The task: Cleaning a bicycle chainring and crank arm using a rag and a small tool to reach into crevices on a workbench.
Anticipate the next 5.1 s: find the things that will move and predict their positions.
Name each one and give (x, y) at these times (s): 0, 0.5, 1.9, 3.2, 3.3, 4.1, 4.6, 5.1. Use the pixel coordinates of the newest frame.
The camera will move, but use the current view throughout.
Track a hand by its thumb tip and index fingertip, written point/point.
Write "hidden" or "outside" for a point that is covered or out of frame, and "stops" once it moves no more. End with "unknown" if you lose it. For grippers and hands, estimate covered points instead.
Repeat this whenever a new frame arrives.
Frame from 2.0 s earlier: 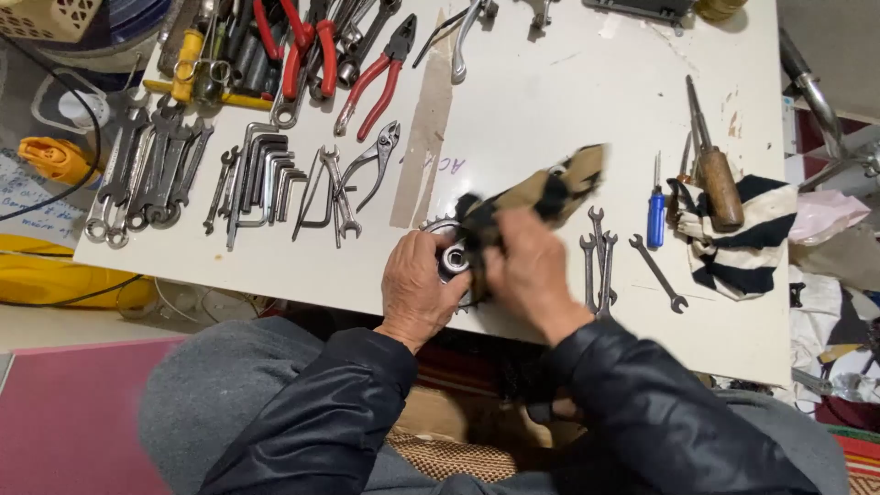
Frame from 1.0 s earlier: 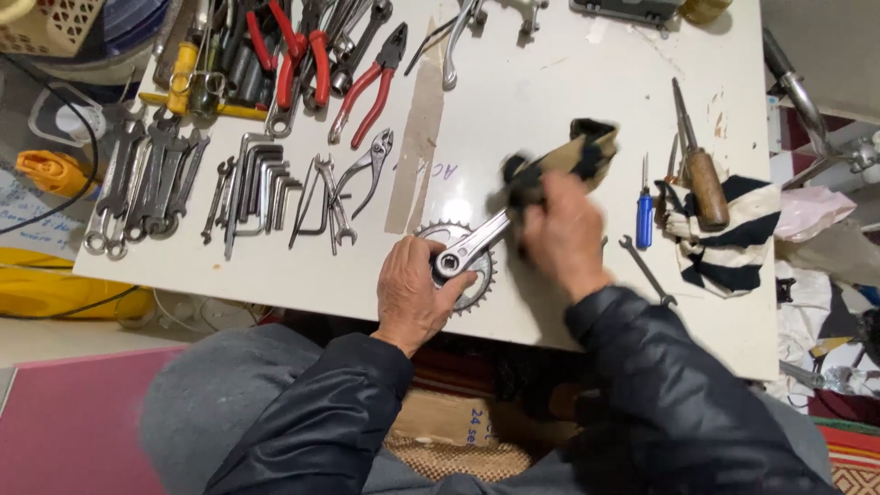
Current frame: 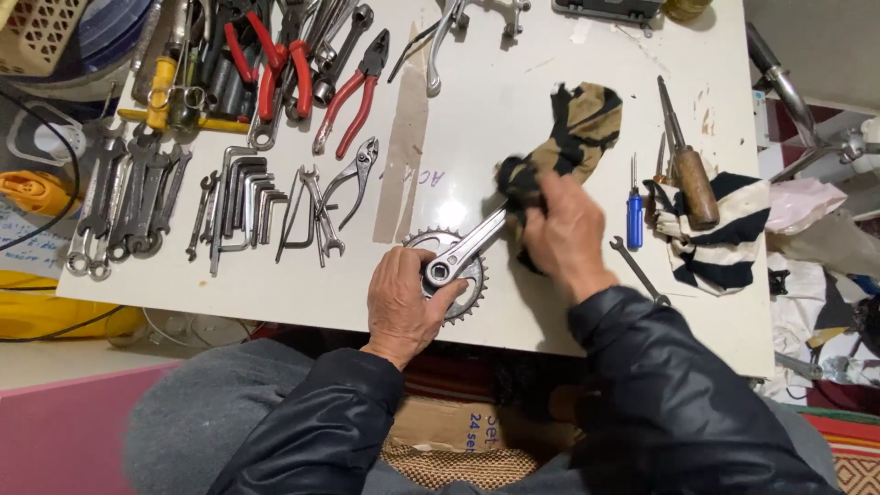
silver crank arm with chainring: (455, 257) (456, 257) (444, 269) (450, 236) (456, 235) (452, 260) (452, 277) (454, 259)
black and tan striped rag: (558, 154) (540, 154) (516, 219) (530, 209) (530, 211) (512, 217) (481, 221) (538, 188)
left hand: (467, 285)/(429, 262) (464, 285)/(430, 264) (453, 282)/(430, 265) (461, 211)/(441, 231) (482, 290)/(439, 238) (421, 287)/(432, 247) (417, 286)/(428, 255) (423, 284)/(434, 246)
right hand: (533, 213)/(536, 191) (523, 221)/(523, 202) (491, 258)/(472, 228) (538, 229)/(528, 201) (534, 232)/(525, 209) (517, 234)/(482, 222) (488, 245)/(453, 234) (532, 234)/(504, 222)

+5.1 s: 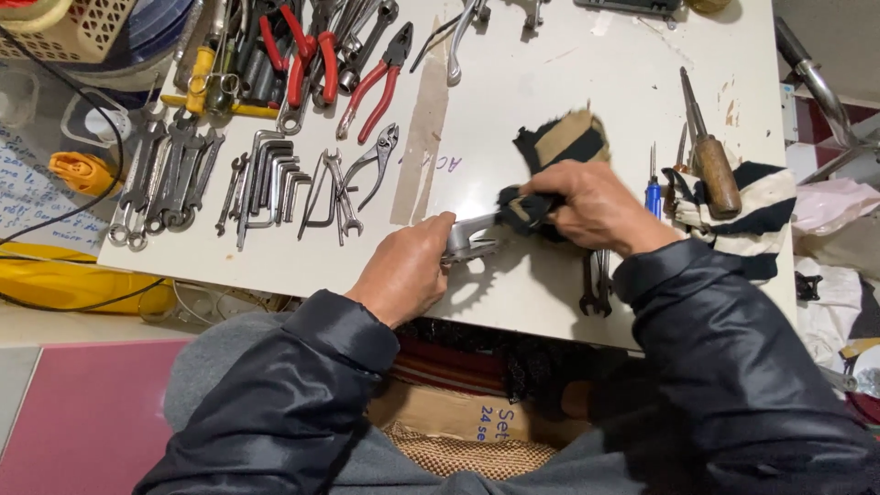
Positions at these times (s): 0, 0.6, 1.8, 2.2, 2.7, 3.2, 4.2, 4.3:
black and tan striped rag: (553, 168) (562, 154) (578, 162) (565, 165) (542, 167) (593, 178) (573, 204) (574, 203)
left hand: (436, 261)/(449, 224) (435, 261)/(446, 222) (439, 263)/(449, 222) (438, 264)/(448, 222) (440, 259)/(448, 218) (454, 243)/(440, 231) (437, 238)/(412, 239) (436, 239)/(407, 237)
right hand: (546, 215)/(518, 202) (582, 204)/(548, 190) (584, 201)/(554, 193) (575, 204)/(548, 195) (530, 206)/(504, 202) (608, 179)/(612, 144) (542, 209)/(542, 191) (541, 210)/(541, 190)

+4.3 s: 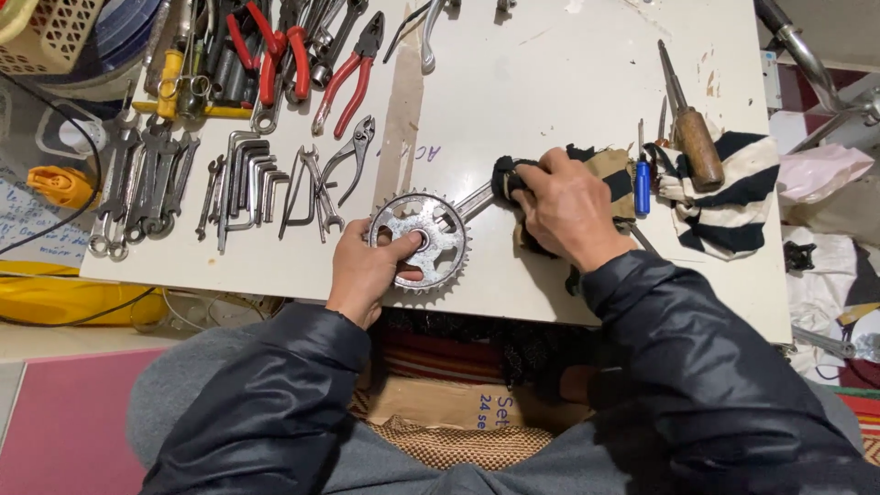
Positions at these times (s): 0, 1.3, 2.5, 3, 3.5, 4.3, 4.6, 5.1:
silver crank arm with chainring: (435, 232) (442, 210) (450, 195) (448, 211) stops
black and tan striped rag: (553, 186) (534, 201) (435, 247) (473, 216) (493, 198) (488, 205) (464, 230) (469, 226)
left hand: (415, 231)/(387, 230) (417, 227)/(429, 226) (409, 234)/(419, 217) stops
right hand: (520, 195)/(519, 175) (560, 219)/(549, 193) (449, 238)/(444, 224) (496, 195)/(481, 180) (524, 180)/(511, 159) (507, 194)/(507, 181) (481, 212)/(477, 206) (482, 210)/(482, 206)

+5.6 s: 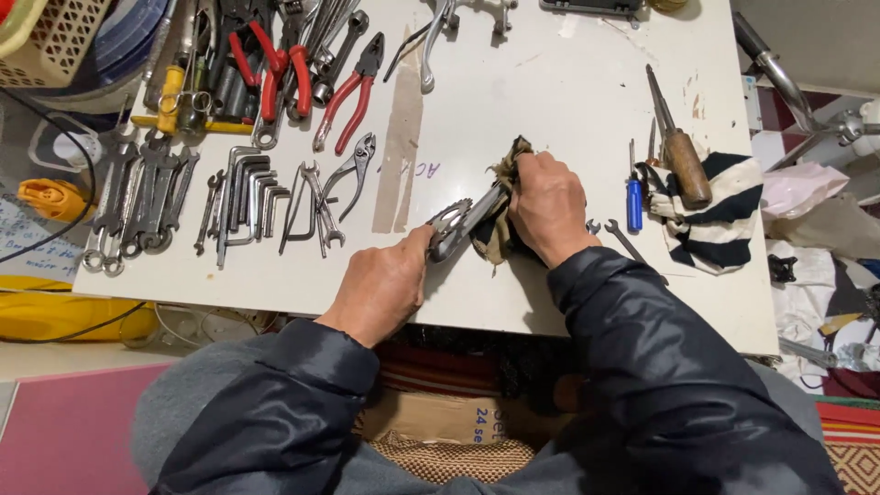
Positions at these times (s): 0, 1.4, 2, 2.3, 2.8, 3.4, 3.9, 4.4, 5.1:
silver crank arm with chainring: (458, 226) (453, 232) (442, 234) (442, 232) (414, 196) (426, 198) (469, 213) (479, 212) (504, 219)
black and tan striped rag: (500, 209) (477, 236) (525, 210) (533, 199) (581, 159) (535, 146) (554, 206) (593, 166) (612, 154)
left hand: (415, 261)/(427, 237) (415, 264)/(427, 241) (404, 234)/(405, 241) (409, 231)/(413, 242) (370, 192)/(373, 202) (387, 189)/(386, 197) (416, 223)/(433, 217) (439, 204)/(437, 222) (474, 215)/(468, 233)
right hand: (527, 182)/(523, 180) (495, 215)/(492, 214) (543, 178)/(530, 168) (529, 160)/(533, 153) (620, 106)/(624, 105) (557, 117)/(545, 118) (579, 142)/(568, 158) (593, 79)/(589, 109) (604, 90)/(589, 128)

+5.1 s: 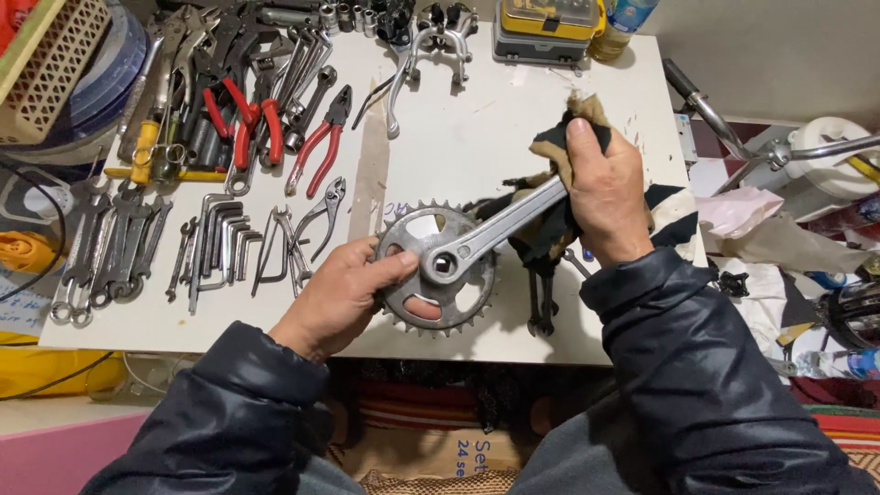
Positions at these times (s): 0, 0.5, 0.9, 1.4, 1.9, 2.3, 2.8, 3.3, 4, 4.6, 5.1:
silver crank arm with chainring: (459, 254) (467, 260) (445, 234) (442, 228) (429, 222) (427, 215) (423, 214) (432, 215) (472, 230) (499, 242) (499, 244)
black and tan striped rag: (553, 193) (538, 209) (528, 177) (508, 192) (493, 197) (470, 227) (494, 183) (487, 179) (466, 187) (515, 165) (526, 162)
left hand: (430, 252)/(426, 269) (427, 277)/(435, 278) (403, 240)/(409, 254) (404, 232)/(413, 241) (404, 226)/(415, 242) (401, 221)/(415, 233) (397, 220)/(408, 232) (413, 220)/(424, 239) (451, 251)/(455, 236) (469, 268)/(479, 269) (468, 269)/(479, 266)
right hand: (540, 139)/(532, 170) (546, 134)/(529, 161) (601, 127)/(548, 135) (492, 208)/(533, 144) (511, 208)/(522, 202) (473, 261)/(505, 228) (522, 162)/(518, 182) (512, 167)/(500, 157) (475, 185)/(506, 172) (541, 139)/(553, 141) (576, 122)/(567, 123)

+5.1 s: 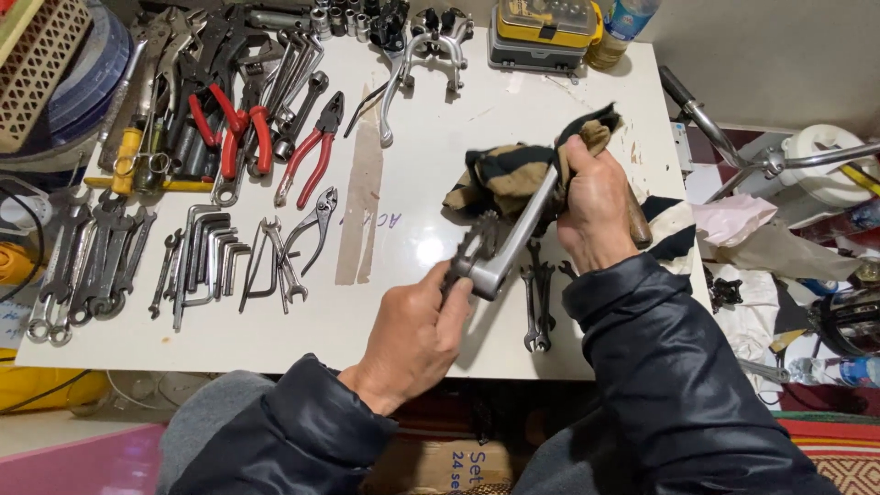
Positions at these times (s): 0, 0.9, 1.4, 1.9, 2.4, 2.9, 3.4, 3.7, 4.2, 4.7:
silver crank arm with chainring: (492, 258) (462, 250) (478, 254) (481, 262) (476, 265) (469, 279) (472, 280) (469, 279) (463, 274) (460, 264)
black and tan striped rag: (520, 172) (515, 166) (503, 166) (523, 170) (519, 199) (517, 212) (521, 201) (521, 207) (514, 195) (523, 183)
left hand: (460, 287)/(472, 282) (434, 265)/(447, 281) (449, 275)/(457, 288) (449, 286)/(451, 288) (430, 293)/(446, 271) (429, 304)/(441, 288) (433, 304)/(447, 287) (428, 308)/(445, 287) (423, 296)/(435, 286) (418, 272)/(424, 281)
right hand: (571, 133)/(562, 133) (525, 149)/(543, 129) (523, 145)/(524, 147) (576, 142)/(577, 152) (563, 163)/(548, 177) (553, 185)/(553, 187) (569, 172)/(565, 182) (564, 179)/(560, 182) (538, 163)/(542, 168) (574, 146)/(553, 147)

